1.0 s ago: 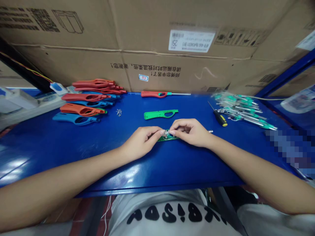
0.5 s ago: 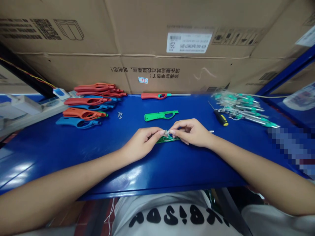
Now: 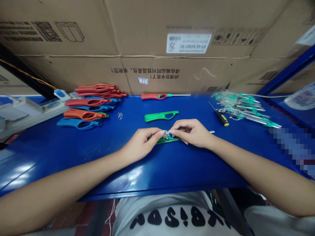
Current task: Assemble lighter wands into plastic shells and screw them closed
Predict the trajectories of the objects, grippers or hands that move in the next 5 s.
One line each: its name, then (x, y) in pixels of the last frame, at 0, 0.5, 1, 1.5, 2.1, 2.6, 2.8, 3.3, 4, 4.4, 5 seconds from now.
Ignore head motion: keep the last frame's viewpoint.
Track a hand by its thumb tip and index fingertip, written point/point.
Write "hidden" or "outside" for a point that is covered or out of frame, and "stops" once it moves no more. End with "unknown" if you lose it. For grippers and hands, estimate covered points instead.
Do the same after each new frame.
left hand: (165, 132)/(161, 143) (166, 134)/(161, 145) (161, 134)/(158, 137) (159, 140)/(160, 139) stops
right hand: (170, 133)/(171, 135) (169, 134)/(172, 137) (171, 129)/(169, 131) (172, 130)/(168, 129) (174, 143)/(162, 140) (174, 142)/(163, 139) (173, 140)/(167, 139) (175, 138)/(169, 137) (173, 142)/(165, 141) (173, 141)/(165, 140) (175, 138)/(170, 136)

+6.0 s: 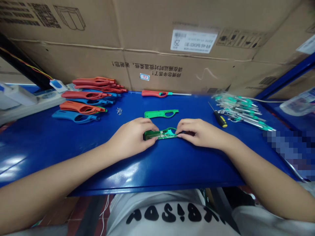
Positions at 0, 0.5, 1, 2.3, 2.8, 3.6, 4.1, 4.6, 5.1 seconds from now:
green shell cover half: (161, 114) (161, 114) (161, 114) (165, 123) (166, 129) stops
left hand: (156, 136)/(159, 133) (156, 137)/(162, 136) (157, 136)/(162, 136) (155, 127)/(163, 116) (158, 136)/(163, 126) (156, 135)/(159, 129) (156, 136)/(160, 129) (153, 137)/(157, 129) (158, 133)/(156, 131)
right hand: (179, 136)/(176, 138) (183, 133)/(179, 135) (181, 134)/(182, 137) (179, 120)/(180, 120) (175, 135)/(170, 126) (173, 135)/(168, 128) (174, 136)/(171, 127) (173, 137)/(169, 128) (174, 132)/(173, 130)

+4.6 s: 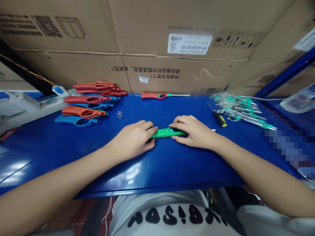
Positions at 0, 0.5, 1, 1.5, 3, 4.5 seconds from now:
left hand: (153, 139)/(157, 131) (158, 135)/(156, 132) (159, 136)/(159, 126) (161, 141)/(157, 139) (160, 137)/(160, 133) (163, 133)/(157, 145)
right hand: (173, 137)/(168, 129) (174, 133)/(173, 131) (177, 129)/(181, 131) (176, 133)/(174, 132) (174, 134)/(175, 131) (180, 132)/(176, 131)

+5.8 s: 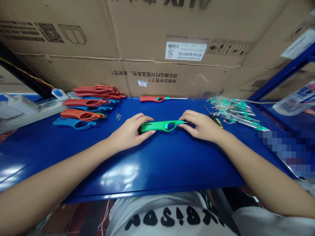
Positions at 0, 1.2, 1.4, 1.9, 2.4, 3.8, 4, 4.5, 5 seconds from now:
green shell half with lighter wand: (163, 128) (165, 135) (164, 136) (161, 137) (161, 137) (170, 138) stops
green shell cover half: (162, 125) (165, 132) (163, 134) (161, 135) (161, 135) (170, 136) stops
black and yellow screwdriver: (215, 119) (182, 110) (159, 119) (138, 119) (139, 118) (178, 110) (178, 110) (177, 115) (171, 113)
left hand: (155, 131)/(155, 123) (153, 138)/(158, 131) (154, 140)/(158, 133) (154, 140)/(157, 136) (154, 140)/(157, 136) (163, 139)/(163, 136) (161, 137)/(162, 136) (164, 142)/(163, 142) (164, 145)/(165, 139)
right hand: (181, 126)/(179, 123) (188, 110)/(185, 110) (164, 117)/(162, 121) (142, 117)/(141, 120) (144, 115)/(144, 119) (190, 89)/(181, 102) (189, 90)/(181, 102) (177, 103)/(179, 91) (166, 124)/(171, 92)

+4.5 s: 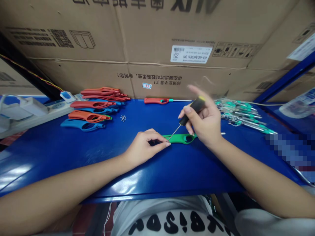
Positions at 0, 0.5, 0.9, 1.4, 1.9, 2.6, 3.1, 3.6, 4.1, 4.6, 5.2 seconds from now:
black and yellow screwdriver: (186, 118) (181, 116) (179, 116) (175, 119) (172, 122) (176, 122) (179, 124) (177, 121) (177, 122) (181, 126) (178, 122)
left hand: (170, 144)/(169, 144) (170, 147)/(171, 142) (167, 147)/(170, 138) (168, 147)/(168, 139) (170, 151)/(170, 145) (171, 152)/(172, 144) stops
right hand: (185, 106)/(186, 93) (175, 126)/(179, 95) (172, 125)/(178, 97) (169, 133)/(171, 101) (169, 133)/(165, 105) (177, 122)/(169, 103) (176, 125)/(168, 103) (175, 124)/(169, 101) (184, 118)/(171, 105) (180, 125)/(173, 115) (183, 119)/(170, 102)

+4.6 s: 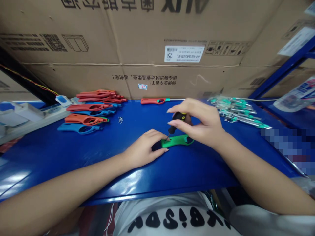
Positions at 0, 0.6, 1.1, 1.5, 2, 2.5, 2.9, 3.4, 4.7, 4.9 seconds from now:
right hand: (174, 123)/(167, 114) (177, 117)/(163, 101) (169, 124)/(166, 109) (176, 118)/(163, 104) (169, 129)/(163, 115) (177, 124)/(161, 111) (176, 124)/(164, 115) (173, 128)/(161, 115) (172, 126)/(161, 114) (169, 130)/(163, 117)

